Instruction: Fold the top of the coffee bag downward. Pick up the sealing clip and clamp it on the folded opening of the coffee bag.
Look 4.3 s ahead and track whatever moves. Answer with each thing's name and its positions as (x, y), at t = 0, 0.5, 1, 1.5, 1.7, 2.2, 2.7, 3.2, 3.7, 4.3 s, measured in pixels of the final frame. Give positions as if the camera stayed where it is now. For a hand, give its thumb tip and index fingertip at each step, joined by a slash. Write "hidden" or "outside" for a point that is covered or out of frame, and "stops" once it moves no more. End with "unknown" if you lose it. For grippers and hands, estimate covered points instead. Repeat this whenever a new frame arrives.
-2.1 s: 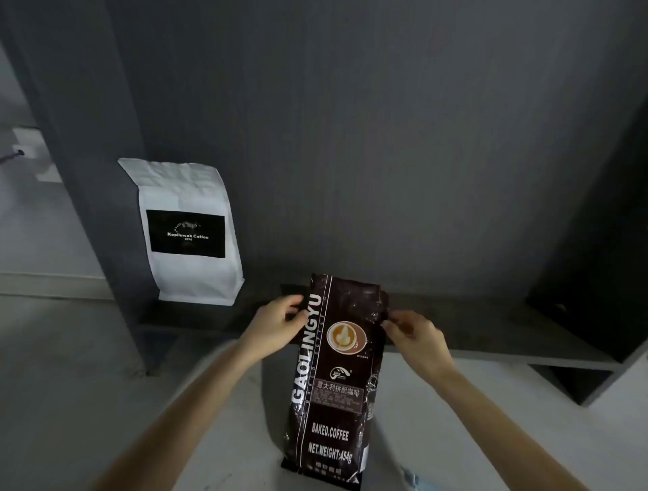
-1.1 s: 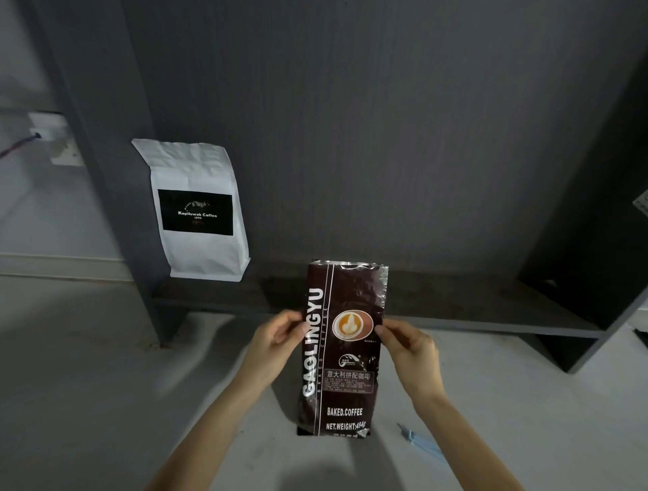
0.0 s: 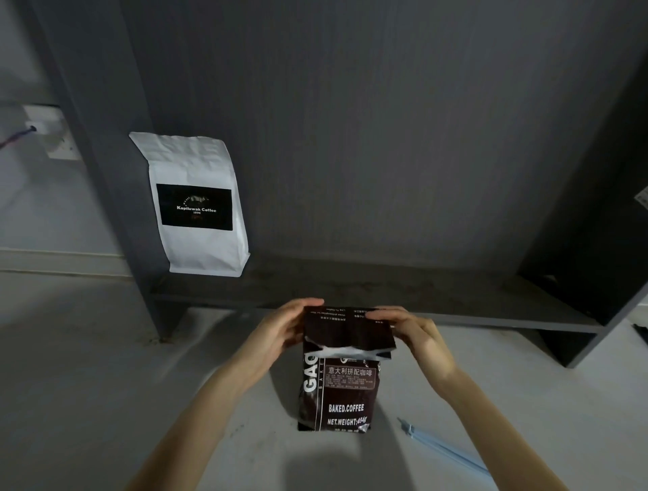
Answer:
dark brown coffee bag: (341, 370) (341, 369) (342, 372) (342, 376) (340, 373) (340, 369) (339, 366) (338, 365) (332, 355) (333, 358)
light blue sealing clip: (446, 448) (446, 448) (446, 448) (446, 448) (446, 448) (445, 448) (433, 398) (381, 340) (365, 329) (368, 332)
left hand: (306, 302)/(329, 303) (325, 333)/(326, 313) (322, 335)/(328, 327) (318, 345)/(325, 337) (317, 340)/(323, 331) (317, 336)/(318, 317) (316, 327)/(318, 314) (314, 327)/(305, 291) (309, 316)/(295, 287) (344, 319)/(345, 319)
right hand: (388, 320)/(365, 320) (368, 326)/(367, 316) (373, 338)/(370, 335) (373, 343)/(370, 344) (395, 353)/(387, 340) (427, 441)/(420, 426) (414, 391)/(408, 378) (378, 341)/(371, 329) (362, 330)/(357, 321) (358, 333)/(353, 314)

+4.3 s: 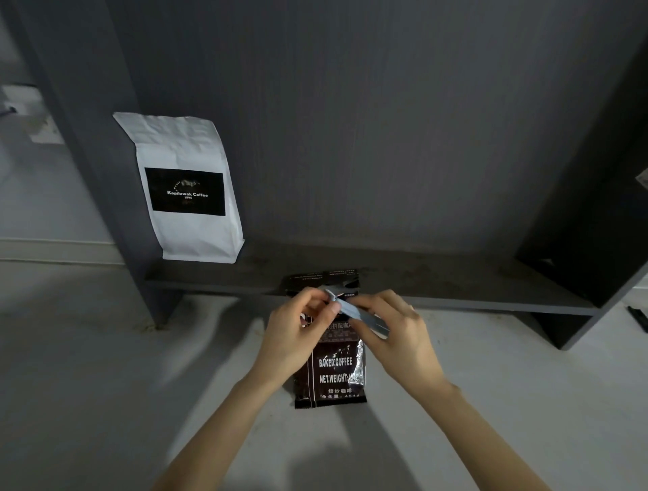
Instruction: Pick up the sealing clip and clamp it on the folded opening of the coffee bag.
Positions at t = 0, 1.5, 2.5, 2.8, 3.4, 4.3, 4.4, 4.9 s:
dark brown coffee bag: (329, 342) (329, 342) (332, 344) (335, 349) (337, 357) stops
light blue sealing clip: (361, 315) (361, 313) (401, 265) (394, 281) (344, 305) (317, 316) (320, 320) (323, 321)
left hand: (339, 304)/(340, 304) (314, 283)/(327, 288) (311, 291)/(309, 286) (313, 306)/(317, 293) (311, 323)/(312, 312) stops
right hand: (353, 318)/(348, 299) (375, 320)/(378, 322) (416, 297)/(415, 294) (411, 308)/(409, 306) (377, 315)/(377, 296) (355, 317)/(359, 302) stops

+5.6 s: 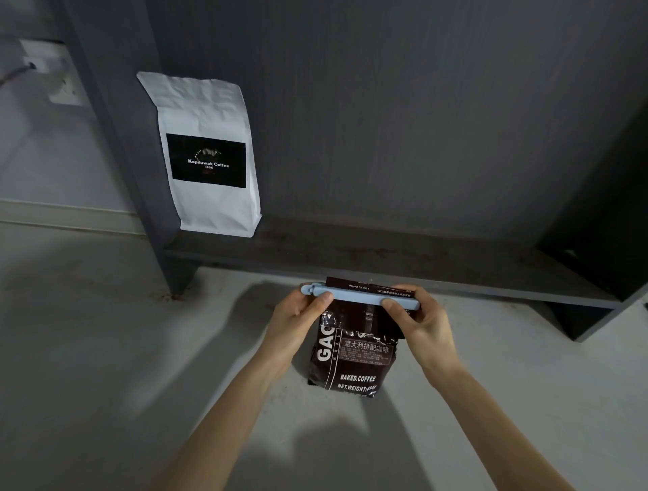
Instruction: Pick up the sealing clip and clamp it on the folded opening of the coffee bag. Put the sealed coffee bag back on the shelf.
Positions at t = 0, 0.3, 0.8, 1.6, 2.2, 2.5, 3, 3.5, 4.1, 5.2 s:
dark brown coffee bag: (357, 338) (358, 338) (357, 338) (358, 337) (358, 336) (358, 337) (357, 335) (357, 333) (354, 331) (306, 196)
light blue sealing clip: (360, 297) (361, 299) (361, 298) (362, 296) (361, 295) (361, 296) (362, 293) (358, 287) (354, 283) (301, 148)
left hand: (332, 295)/(336, 291) (333, 294)/(337, 294) (331, 291)/(336, 293) (330, 293)/(340, 287) (332, 292)/(337, 287) (332, 291)/(333, 287) (330, 286)/(336, 277) (337, 303)/(337, 279) (336, 332)/(340, 307) (288, 200)/(282, 173)
right hand: (382, 299)/(387, 289) (385, 300)/(390, 292) (385, 299)/(390, 291) (384, 300)/(389, 289) (386, 298)/(389, 290) (385, 297)/(388, 289) (385, 297)/(396, 282) (386, 308)/(388, 297) (378, 327)/(382, 301) (328, 187)/(335, 177)

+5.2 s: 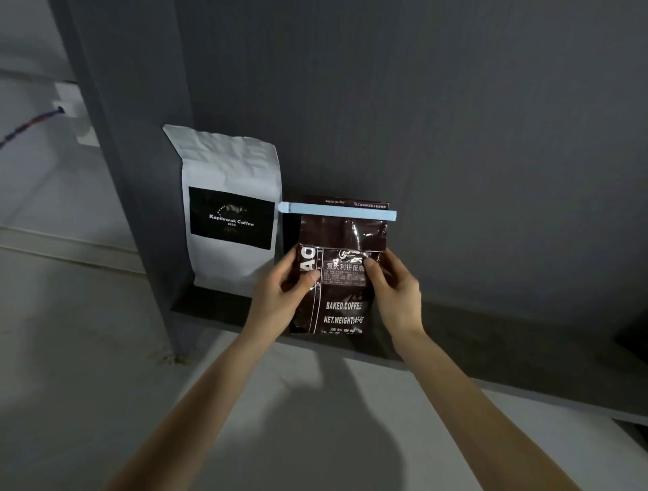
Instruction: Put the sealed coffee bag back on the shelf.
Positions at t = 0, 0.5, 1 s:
dark brown coffee bag: (339, 267) (332, 264) (330, 254)
left hand: (318, 273)/(313, 239) (315, 289)/(306, 274) (310, 281)/(298, 264)
right hand: (366, 259)/(374, 244) (345, 297)/(367, 258) (334, 292)/(363, 257)

